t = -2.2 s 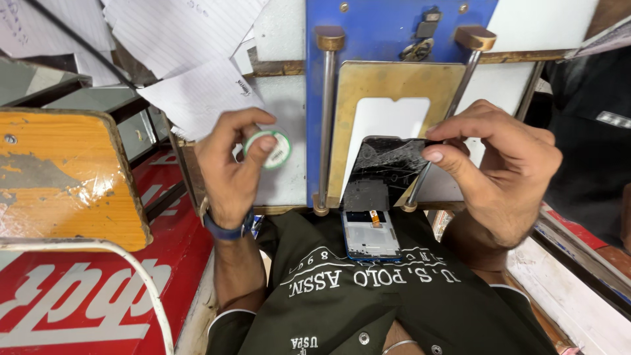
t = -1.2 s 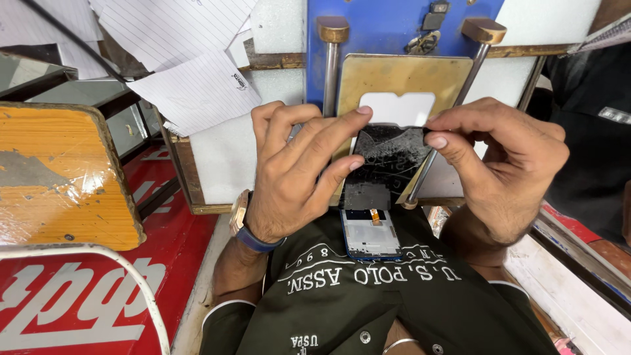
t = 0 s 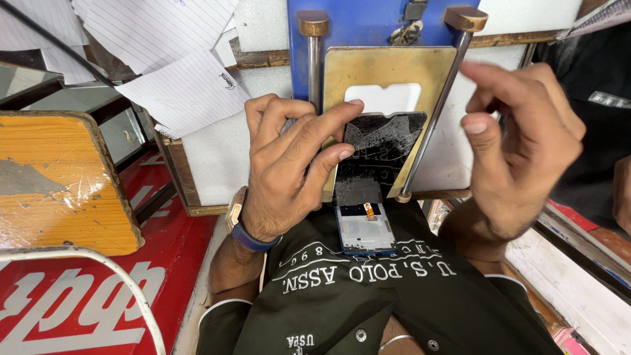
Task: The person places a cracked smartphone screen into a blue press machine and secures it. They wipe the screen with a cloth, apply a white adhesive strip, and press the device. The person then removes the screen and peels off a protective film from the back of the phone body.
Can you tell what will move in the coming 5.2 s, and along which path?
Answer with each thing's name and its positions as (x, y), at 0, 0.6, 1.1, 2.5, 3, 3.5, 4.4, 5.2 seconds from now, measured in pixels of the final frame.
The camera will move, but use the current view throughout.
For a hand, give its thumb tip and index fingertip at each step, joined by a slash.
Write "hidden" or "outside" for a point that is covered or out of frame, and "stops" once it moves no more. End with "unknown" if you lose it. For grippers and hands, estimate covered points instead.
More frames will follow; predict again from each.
cracked black phone screen: (377, 158) (377, 157) (377, 153) (372, 142) stops
left hand: (356, 148)/(354, 107) (356, 145)/(356, 104) (354, 141)/(352, 98) (390, 188)/(390, 172) (391, 185)/(389, 173) (390, 183)/(389, 172) (386, 184)/(389, 170) (385, 184)/(389, 167)
right hand: (448, 109)/(463, 74) (499, 81)/(489, 88) (473, 92)/(486, 56) (426, 116)/(459, 112) (422, 105)/(460, 102) (426, 87)/(468, 85) (411, 58)/(464, 60) (410, 32)/(448, 34)

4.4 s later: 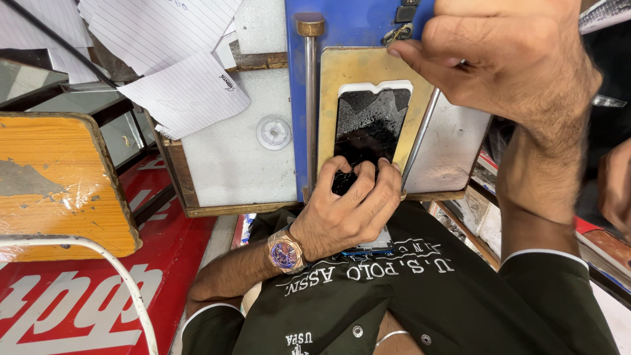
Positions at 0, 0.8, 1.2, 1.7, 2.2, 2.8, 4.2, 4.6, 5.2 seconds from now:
left hand: (384, 183)/(387, 168) (383, 183)/(387, 166) (371, 177)/(377, 152) (363, 182)/(376, 154) stops
right hand: (406, 59)/(458, 60) (405, 33)/(441, 35) (420, 35)/(460, 37) (414, 23)/(430, 33) (407, 8)/(417, 5) (405, 5)/(410, 1) unknown

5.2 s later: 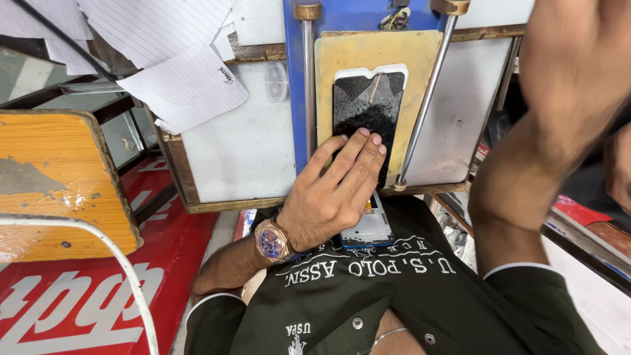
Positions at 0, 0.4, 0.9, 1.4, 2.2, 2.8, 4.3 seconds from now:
left hand: (364, 173)/(378, 148) (355, 178)/(365, 156) (289, 121)/(281, 78) (274, 95)/(266, 82) (319, 142)/(309, 122) (330, 128)/(287, 149) (127, 52)/(147, 79)
right hand: (463, 24)/(451, 7) (376, 147)/(382, 126) (358, 166)/(371, 138) (359, 164)/(366, 141) (359, 166)/(363, 141) (355, 163)/(363, 140) (356, 161)/(362, 140)

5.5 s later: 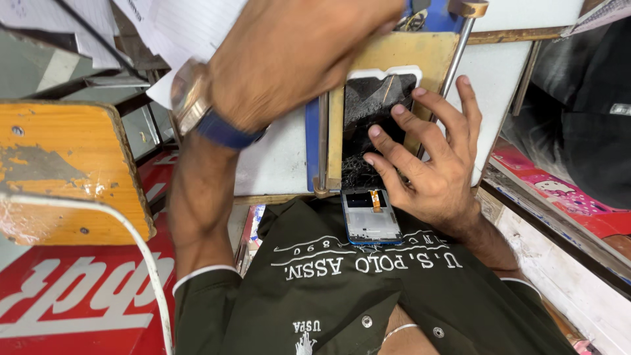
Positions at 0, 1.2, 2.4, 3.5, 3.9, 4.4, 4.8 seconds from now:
left hand: (359, 33)/(375, 15) (319, 114)/(290, 122) (331, 93)/(300, 115) (282, 73)/(257, 104) (225, 103)/(218, 113) (243, 139)/(202, 94) (242, 134)/(214, 102)
right hand: (365, 161)/(372, 136) (363, 157)/(371, 135) (375, 145)/(359, 131) (380, 143)/(366, 124) (382, 146)/(367, 127) (462, 138)/(471, 124) (456, 145)/(469, 128)

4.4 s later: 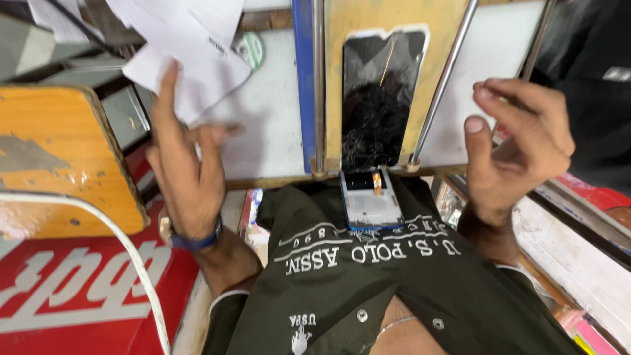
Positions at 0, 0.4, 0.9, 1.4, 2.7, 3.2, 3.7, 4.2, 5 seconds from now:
cracked black phone screen: (378, 101) (378, 101) (378, 101) (378, 101) (367, 127) (369, 131) (370, 142) (385, 176) (394, 177)
yellow rubber mat: (387, 20) (387, 20) (387, 20) (387, 20) (380, 57) (384, 69) (382, 100) (379, 91) (367, 149)
left hand: (227, 121)/(177, 72) (227, 116)/(191, 80) (237, 127)/(194, 83) (292, 124)/(282, 96) (325, 72)/(316, 29) (332, 92)/(329, 83) (336, 84)/(327, 74) (328, 42)/(319, 26) (328, 198)/(339, 195)
right hand: (468, 109)/(477, 94) (461, 118)/(475, 98) (447, 112)/(465, 86) (426, 102)/(450, 62) (384, 114)/(418, 58) (380, 123)/(410, 65) (389, 144)/(419, 116) (404, 181)/(429, 166) (412, 190)/(429, 164)

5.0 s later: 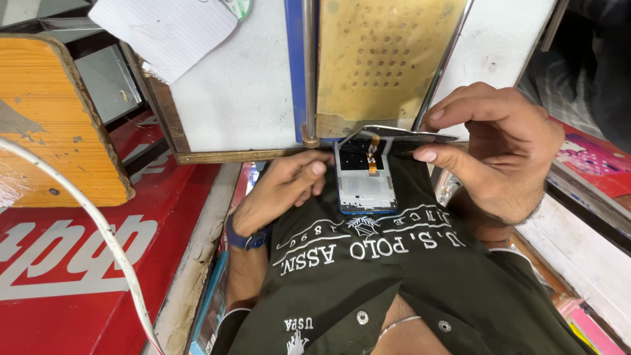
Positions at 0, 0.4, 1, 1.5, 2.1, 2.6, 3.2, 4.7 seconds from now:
cracked black phone screen: (399, 135) (400, 171) (400, 195) (460, 173) (453, 147) (448, 141) (446, 139) (368, 155)
blue phone body frame: (366, 176) (361, 177) (371, 169) (417, 146) (417, 121) (435, 112) (388, 119) (411, 107)
left hand: (324, 163)/(336, 162) (341, 174)/(349, 174) (350, 170)/(342, 171) (397, 148)/(397, 140) (378, 133)/(383, 108) (443, 170)/(428, 127) (444, 159)/(433, 117) (379, 182)/(360, 125)
right hand: (420, 150)/(444, 117) (417, 185)/(434, 161) (416, 212)/(430, 196) (481, 198)/(509, 186) (472, 171)/(498, 165) (453, 160)/(477, 153) (447, 162)/(467, 140) (417, 135)/(414, 83)

